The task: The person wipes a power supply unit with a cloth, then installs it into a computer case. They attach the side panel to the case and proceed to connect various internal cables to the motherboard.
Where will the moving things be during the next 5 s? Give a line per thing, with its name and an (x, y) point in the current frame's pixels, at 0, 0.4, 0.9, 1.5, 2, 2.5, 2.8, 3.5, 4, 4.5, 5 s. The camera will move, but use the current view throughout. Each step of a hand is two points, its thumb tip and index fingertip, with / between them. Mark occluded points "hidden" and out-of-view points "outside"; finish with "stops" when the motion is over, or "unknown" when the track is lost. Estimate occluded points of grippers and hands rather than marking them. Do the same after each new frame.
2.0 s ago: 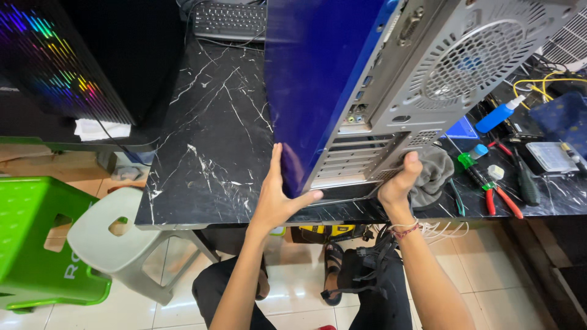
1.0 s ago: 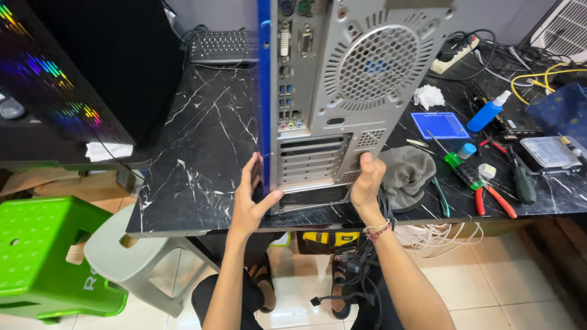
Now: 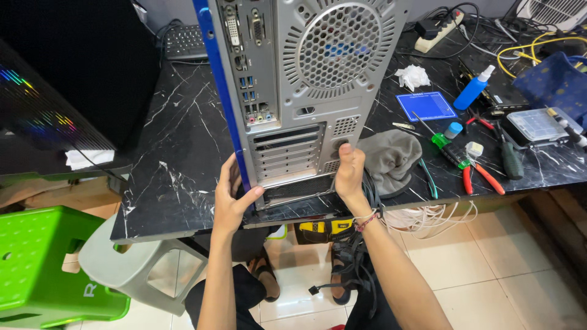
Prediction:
blue and silver computer case: (298, 92) (297, 92) (309, 82) outside outside outside outside outside outside outside outside
blue side panel with black inner face: (223, 92) (220, 92) (231, 93) (260, 60) (267, 71) (249, 70) (256, 78) (282, 76) (226, 9) (211, 6) outside
left hand: (270, 194)/(242, 156) (269, 195)/(242, 157) (266, 197)/(235, 154) (239, 176)/(230, 140) (251, 150)/(248, 145) (236, 127)/(236, 120) (231, 103)/(232, 107) (229, 58)/(225, 68) (229, 67)/(229, 75) (223, 55)/(223, 62) outside
right hand: (351, 145)/(330, 155) (350, 146)/(329, 155) (359, 150)/(344, 157) (381, 170)/(375, 166) outside outside outside outside outside outside outside

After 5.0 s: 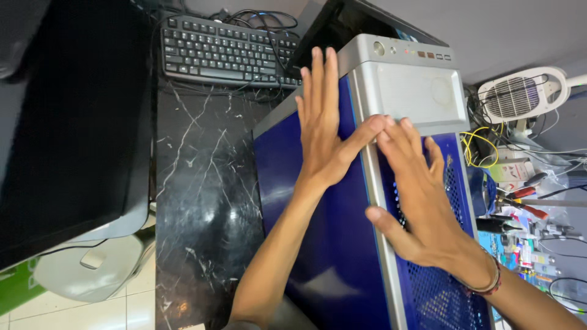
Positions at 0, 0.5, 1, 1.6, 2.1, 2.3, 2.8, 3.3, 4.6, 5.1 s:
blue and silver computer case: (385, 192) (391, 196) (388, 199) (392, 202) (397, 194) (392, 194) (388, 192) (382, 185) hidden hidden
blue side panel with black inner face: (316, 211) (326, 217) (328, 207) (329, 210) (328, 208) (324, 209) (324, 204) (318, 198) (339, 197) (341, 193)
left hand: (382, 122)/(330, 57) (353, 129)/(327, 79) (280, 187)/(259, 176) (285, 186)/(261, 176) (288, 182)/(263, 175) (285, 181)/(262, 173) (286, 178)/(263, 172) (284, 175)/(263, 170) (316, 285)/(289, 262) (307, 293)/(292, 259)
right hand: (371, 213)/(384, 140) (364, 224)/(384, 143) (368, 217)/(384, 144) (346, 173)/(371, 65) (354, 140)/(352, 44) (350, 137)/(345, 48) (352, 133)/(346, 62) (346, 137)/(340, 63) unknown

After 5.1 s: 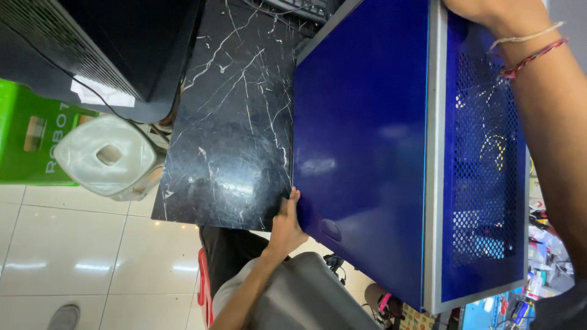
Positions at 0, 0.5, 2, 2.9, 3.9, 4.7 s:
blue and silver computer case: hidden (435, 151) (435, 165) stops
blue side panel with black inner face: (363, 142) (359, 141) (371, 145) (366, 148) (254, 135) (210, 127)
bunch of power cables with connectors: hidden hidden hidden hidden (349, 146) (310, 145)
left hand: (305, 234)/(299, 195) (308, 229)/(300, 187) (437, 19)/outside outside (241, 175)/(186, 93) (198, 174)/(133, 103)

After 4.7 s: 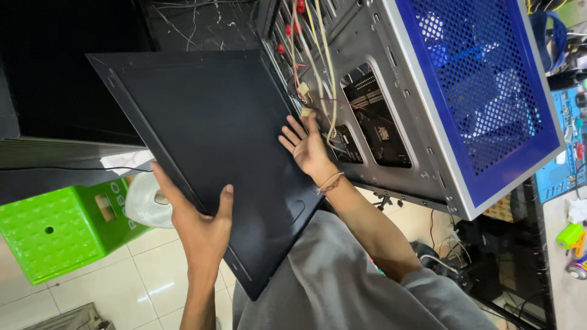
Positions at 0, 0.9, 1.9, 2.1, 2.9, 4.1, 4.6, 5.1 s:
blue side panel with black inner face: (216, 151) (213, 145) (219, 139) (219, 139) (222, 138) stops
bunch of power cables with connectors: (307, 110) (296, 138) (306, 130) (305, 123) (314, 139) (323, 141) (322, 133) (324, 138)
right hand: (314, 117)/(302, 123) (299, 161)/(291, 157) (303, 156)/(310, 154) (302, 143)/(304, 131) (319, 151)/(313, 161) (328, 156)/(335, 152) (342, 149)/(316, 149) (321, 153)/(318, 148)

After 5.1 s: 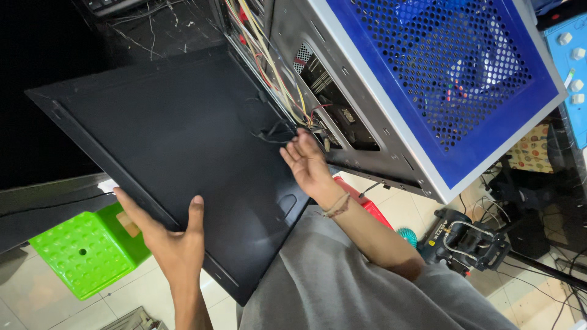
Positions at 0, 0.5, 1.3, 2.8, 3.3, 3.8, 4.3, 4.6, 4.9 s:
blue side panel with black inner face: (181, 151) (185, 151) (188, 149) (190, 145) (190, 141) (186, 143) (194, 154) (200, 158) (192, 162)
bunch of power cables with connectors: (289, 131) (298, 135) (287, 123) (305, 136) (298, 150) (292, 141) (298, 134) stops
left hand: (198, 203)/(114, 194) (199, 204)/(113, 195) (204, 200)/(117, 191) (203, 203)/(119, 191) (201, 201)/(118, 188) (201, 201)/(116, 186) (183, 207)/(113, 192) (180, 203)/(114, 191) (168, 206)/(107, 187)
right hand: (302, 143)/(300, 138) (320, 145)/(309, 145) (277, 129)/(275, 123) (316, 146)/(312, 147) (294, 181)/(294, 183) (300, 151)/(299, 148) (311, 189)/(305, 179) (314, 187)/(320, 189) (305, 193)/(306, 195)

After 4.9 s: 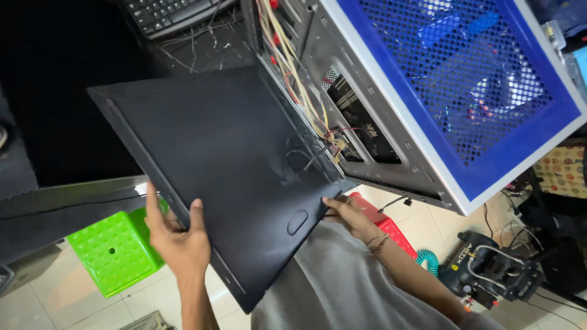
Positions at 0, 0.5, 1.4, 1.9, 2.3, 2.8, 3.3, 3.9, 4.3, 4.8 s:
blue and silver computer case: (417, 92) (417, 92) (417, 92) (413, 80) (423, 80) (431, 50) (422, 32) (411, 36) (415, 21) (426, 46)
blue side panel with black inner face: (220, 170) (217, 173) (223, 179) (229, 171) (234, 164) (238, 168) (249, 175) (255, 171) (257, 162) (259, 157)
left hand: (199, 208)/(150, 188) (179, 206)/(132, 174) (186, 215)/(150, 199) (190, 209)/(156, 198) (193, 195)/(160, 182) (201, 190)/(157, 171) (222, 205)/(174, 173) (233, 186)/(190, 159) (235, 179)/(195, 148) (302, 209)/(299, 174)
right hand: (323, 205)/(324, 208) (314, 224)/(316, 227) (404, 179)/(408, 168) outside/(574, 112) outside/(584, 146) (420, 214)/(460, 136) (440, 164)/(404, 133) (465, 142)/(430, 101) (463, 137)/(436, 91) (391, 172)/(378, 142)

